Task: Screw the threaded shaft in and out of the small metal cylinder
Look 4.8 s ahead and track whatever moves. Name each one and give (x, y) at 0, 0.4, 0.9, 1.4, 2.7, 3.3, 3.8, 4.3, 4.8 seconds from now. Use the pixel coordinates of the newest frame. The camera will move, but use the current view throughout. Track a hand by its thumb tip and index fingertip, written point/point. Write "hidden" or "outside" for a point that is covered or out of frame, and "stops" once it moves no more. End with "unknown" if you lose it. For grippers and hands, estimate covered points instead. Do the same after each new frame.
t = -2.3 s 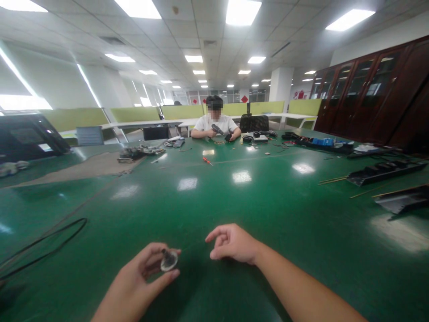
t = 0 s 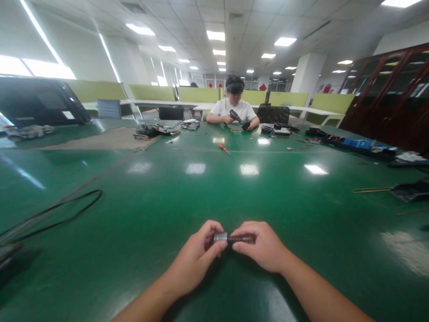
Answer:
right hand: (234, 247)/(229, 242) (233, 249)/(232, 244) (233, 248)/(234, 245) (234, 248)/(236, 245) (235, 247)/(238, 245) (237, 246)/(240, 245) (239, 245)/(242, 244) stops

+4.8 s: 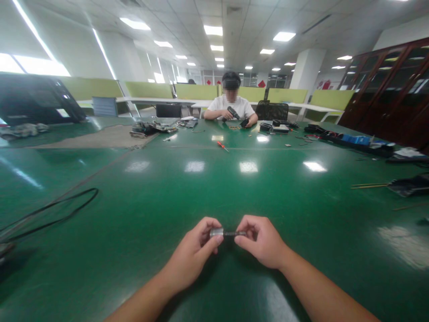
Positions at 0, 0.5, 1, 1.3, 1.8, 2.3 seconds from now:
left hand: (221, 235)/(221, 233) (220, 233)/(219, 231) (219, 231)/(217, 230) (217, 229)/(217, 228) (215, 227)/(214, 227) (215, 226)/(214, 227)

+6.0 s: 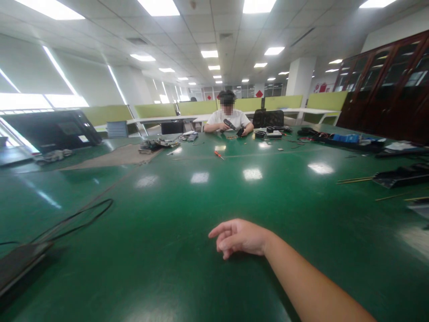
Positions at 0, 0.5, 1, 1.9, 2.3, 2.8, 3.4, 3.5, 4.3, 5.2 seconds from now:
small metal cylinder with threaded shaft: hidden hidden (151, 250) (215, 228) (217, 230) stops
right hand: (219, 252)/(210, 239) (220, 248)/(211, 237) (226, 227)/(219, 219) (223, 243)/(217, 226) (223, 240)/(217, 228) (222, 239)/(218, 234) (221, 238)/(220, 236) (222, 238)/(220, 236) stops

